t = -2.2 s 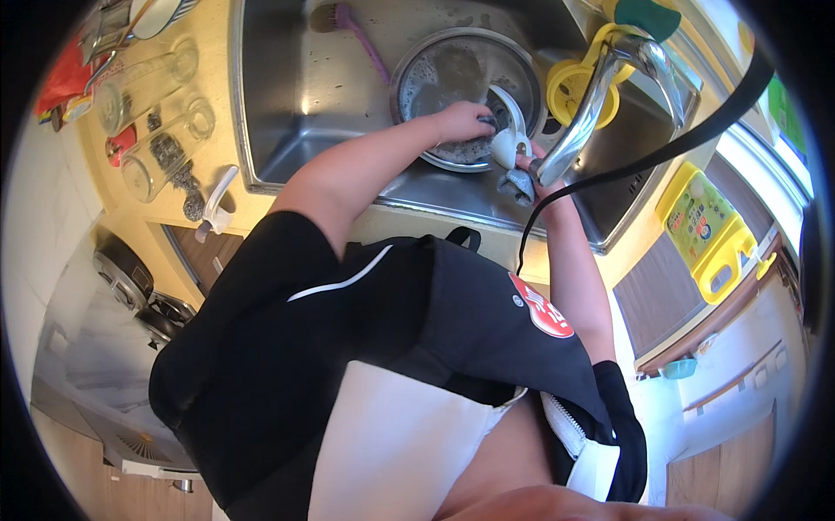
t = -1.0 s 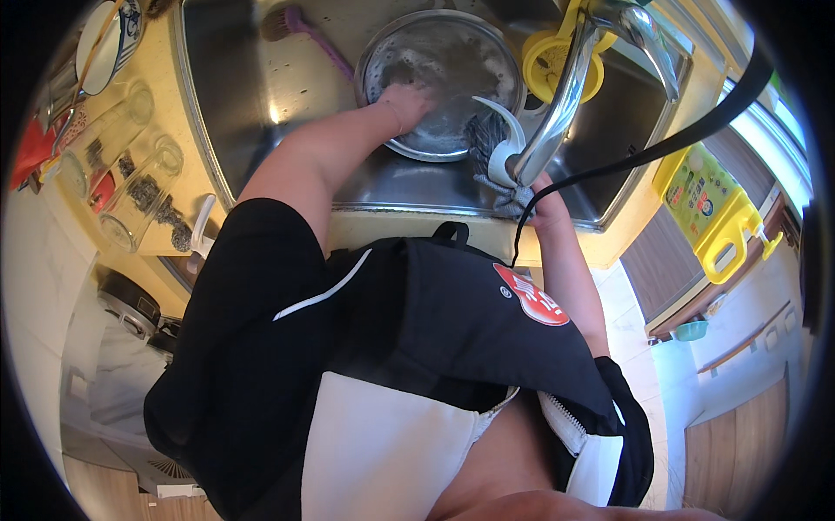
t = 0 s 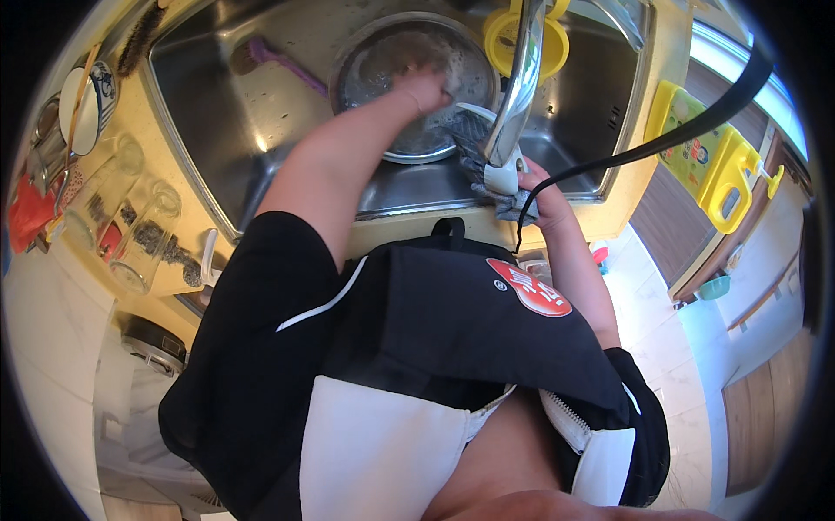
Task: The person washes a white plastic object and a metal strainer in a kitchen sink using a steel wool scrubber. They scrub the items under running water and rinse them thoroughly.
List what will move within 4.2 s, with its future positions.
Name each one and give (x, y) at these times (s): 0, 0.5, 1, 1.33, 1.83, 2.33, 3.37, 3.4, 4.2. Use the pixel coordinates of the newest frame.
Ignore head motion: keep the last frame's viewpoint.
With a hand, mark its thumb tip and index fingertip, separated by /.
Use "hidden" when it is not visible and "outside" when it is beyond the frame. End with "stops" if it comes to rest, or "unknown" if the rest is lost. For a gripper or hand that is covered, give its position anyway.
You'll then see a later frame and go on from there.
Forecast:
white plastic lid with curved handle: (500, 168) (490, 152) (508, 154) (499, 145) (452, 169) (429, 208) (575, 65) (566, 70) (456, 91)
gray dishcloth: (510, 203) (510, 198) (524, 207) (523, 194) (463, 218) (452, 250) (559, 122) (554, 130) (483, 135)
steel wool mesh scrubber: (470, 141) (461, 147) (469, 156) (464, 145) (431, 191) (455, 138) (518, 7) stops
round metal basin: (415, 87) (415, 87) (415, 87) (415, 87) (415, 87) (415, 87) (415, 87) (415, 87) (398, 89)
left hand: (441, 101)/(440, 77) (426, 137)/(431, 114) (454, 142)/(456, 133) (448, 110)/(464, 115) (419, 147)/(435, 138) (416, 152)/(433, 155) (382, 8)/outside (363, 25)/(351, 15) (328, 84)/(318, 74)
right hand: (516, 175)/(500, 157) (505, 168)/(486, 148) (524, 174)/(504, 153) (517, 159)/(492, 144) (466, 192)/(442, 172) (447, 222)/(428, 205) (583, 88)/(581, 53) (571, 103)/(569, 68) (469, 114)/(470, 95)

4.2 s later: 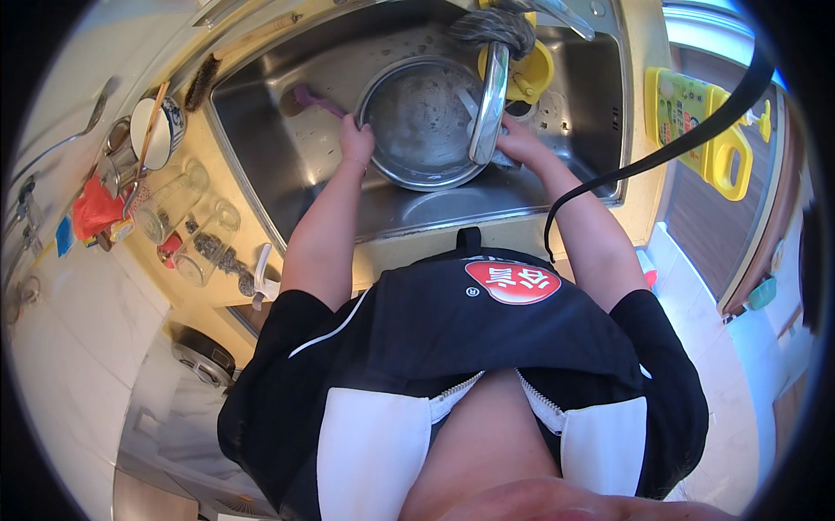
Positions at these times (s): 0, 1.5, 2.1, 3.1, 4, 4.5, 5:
white plastic lid with curved handle: (475, 120) (427, 134) (457, 105) (533, 167) (493, 139) (516, 144) hidden
gray dishcloth: (504, 156) (453, 170) (489, 152) (544, 210) (507, 175) (524, 172) (523, 216)
round metal basin: (425, 124) (371, 128) (411, 107) stops
small metal and clear plastic spout insert: hidden hidden hidden (488, 169) (443, 183) (445, 193) (451, 223)
left hand: (366, 124)/(357, 116) (303, 135)/(291, 133) (355, 107)/(344, 103) (489, 181)/(484, 170) (440, 196)/(436, 182) (443, 207)/(436, 191) (449, 233)/(444, 222)
right hand: (487, 139)/(488, 122) (433, 155)/(431, 132) (472, 127)/(478, 106) (536, 182)/(545, 156) (492, 156)/(500, 137) (517, 163)/(532, 139) (525, 208)/(514, 186)

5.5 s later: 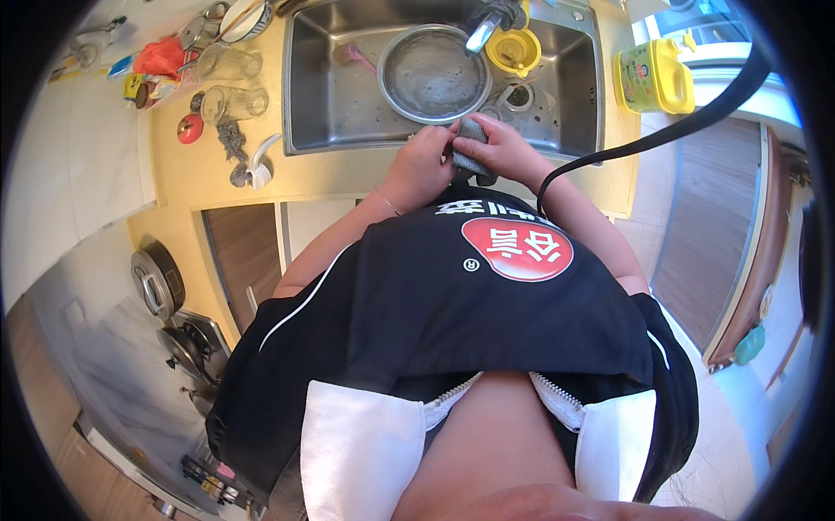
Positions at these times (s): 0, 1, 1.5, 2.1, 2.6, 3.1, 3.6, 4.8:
gray dishcloth: (470, 147) (479, 156) (477, 158) (498, 120) (491, 119) (491, 117) (470, 147) (495, 152)
small metal and clear plastic spout insert: hidden hidden hidden (438, 124) (436, 115) (439, 116) hidden (449, 150)
left hand: (454, 153)/(454, 139) (462, 158)/(461, 142) (463, 164)/(459, 152) (444, 133)/(432, 116) (441, 129)/(429, 104) (445, 130)/(435, 98) (444, 146)/(440, 116) (449, 158)/(447, 136)
right hand: (456, 142)/(454, 128) (466, 140)/(457, 137) (461, 132)/(456, 136) (506, 84)/(482, 86) (494, 100)/(479, 88) (488, 105)/(478, 90) (455, 144)/(447, 130) (484, 137)/(481, 130)

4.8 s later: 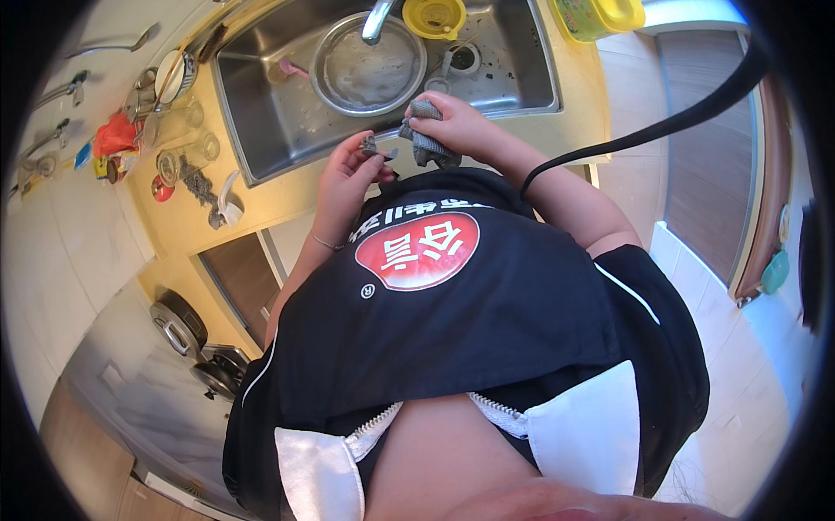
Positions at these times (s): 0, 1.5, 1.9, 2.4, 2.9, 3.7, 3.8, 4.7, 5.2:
gray dishcloth: (428, 134) (404, 87) (410, 63) (383, 90) (383, 128) (387, 128) (385, 128) (385, 144) (389, 146)
small metal and clear plastic spout insert: (377, 148) (350, 122) (334, 120) (340, 118) (344, 124) (355, 137) (356, 138) (378, 165) (383, 165)
left hand: (377, 157)/(373, 134) (341, 114)/(347, 113) (324, 117)/(330, 113) (333, 111)/(342, 109) (355, 121)/(369, 115) (361, 144)/(352, 134) (363, 145)/(353, 139) (385, 169)/(375, 158) (394, 168)/(380, 157)
right hand: (410, 124)/(408, 116) (395, 78)/(398, 73) (402, 72)/(403, 61) (374, 89)/(370, 85) (372, 120)/(367, 112) (382, 130)/(367, 104) (379, 134)/(365, 108) (381, 139)/(379, 130) (383, 142)/(384, 133)

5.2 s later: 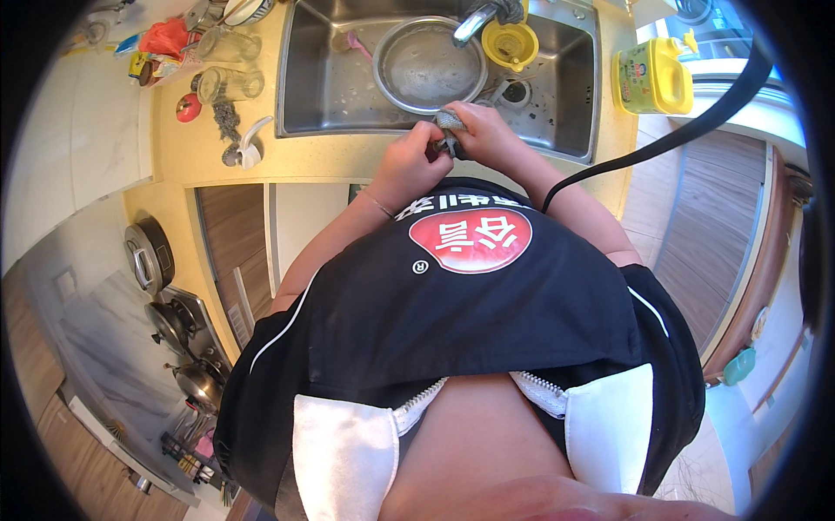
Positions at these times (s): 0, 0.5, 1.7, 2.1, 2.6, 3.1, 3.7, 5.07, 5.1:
gray dishcloth: (449, 132) (462, 137) (456, 124) (496, 111) (495, 114) (470, 132) (469, 134) (476, 144) (476, 144)
small metal and clear plastic spout insert: (437, 147) (440, 143) (423, 139) (429, 110) (427, 108) (432, 120) (433, 119) (456, 141) (455, 140)
left hand: (446, 153)/(437, 138) (452, 150)/(440, 133) (434, 146)/(423, 133) (423, 126)/(418, 113) (430, 128)/(414, 115) (444, 134)/(422, 121) (433, 132)/(424, 116) (451, 154)/(452, 142) (450, 153)/(451, 142)
right hand: (445, 126)/(448, 118) (458, 126)/(451, 117) (459, 107)/(463, 100) (491, 91)/(487, 89) (491, 94)/(477, 89) (461, 120)/(448, 111) (463, 128)/(453, 113) stops

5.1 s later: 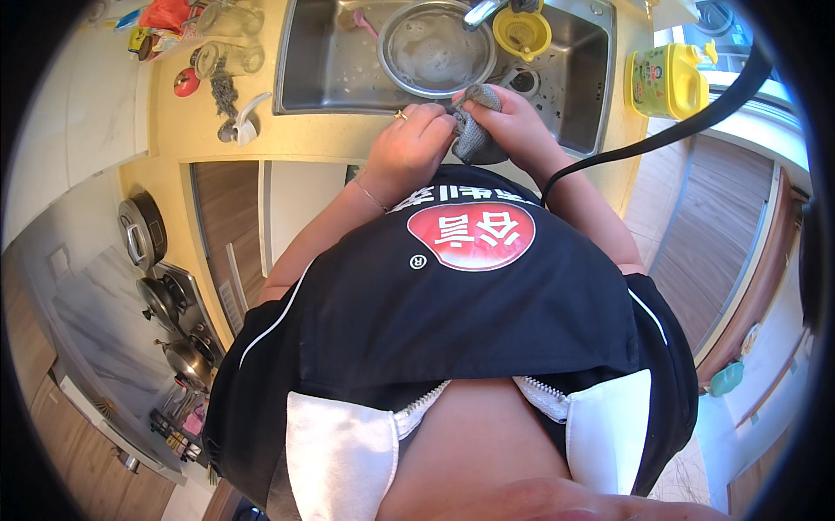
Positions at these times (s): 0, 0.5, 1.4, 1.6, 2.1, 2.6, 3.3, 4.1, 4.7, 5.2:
gray dishcloth: (476, 128) (481, 119) (555, 146) (543, 162) (558, 159) (558, 159) (558, 159) (558, 159) hidden hidden
small metal and clear plastic spout insert: (455, 122) (451, 121) (457, 131) (459, 134) (461, 126) (389, 102) (369, 54) (380, 67) (391, 81) (385, 79)
purple dish brush: (364, 22) (364, 22) (364, 22) (364, 22) (364, 22) (364, 22) (364, 22) (411, 42) (422, 53) (431, 62)
left hand: (449, 135)/(450, 124) (448, 137)/(443, 123) (460, 128)/(463, 134) (461, 133)/(464, 139) (463, 118)/(463, 126) (395, 96)/(397, 90) (379, 50)/(376, 55) (398, 69)/(398, 66) (398, 79)/(398, 73) (392, 73)/(392, 76)
right hand: (465, 104)/(453, 99) (478, 104)/(476, 96) (554, 152)/(560, 135) (538, 177)/(555, 147) (535, 183)/(558, 142) (480, 114)/(493, 91) (474, 75)/(494, 71) (449, 76)/(466, 71) (432, 80)/(445, 62) (477, 50)/(491, 35)

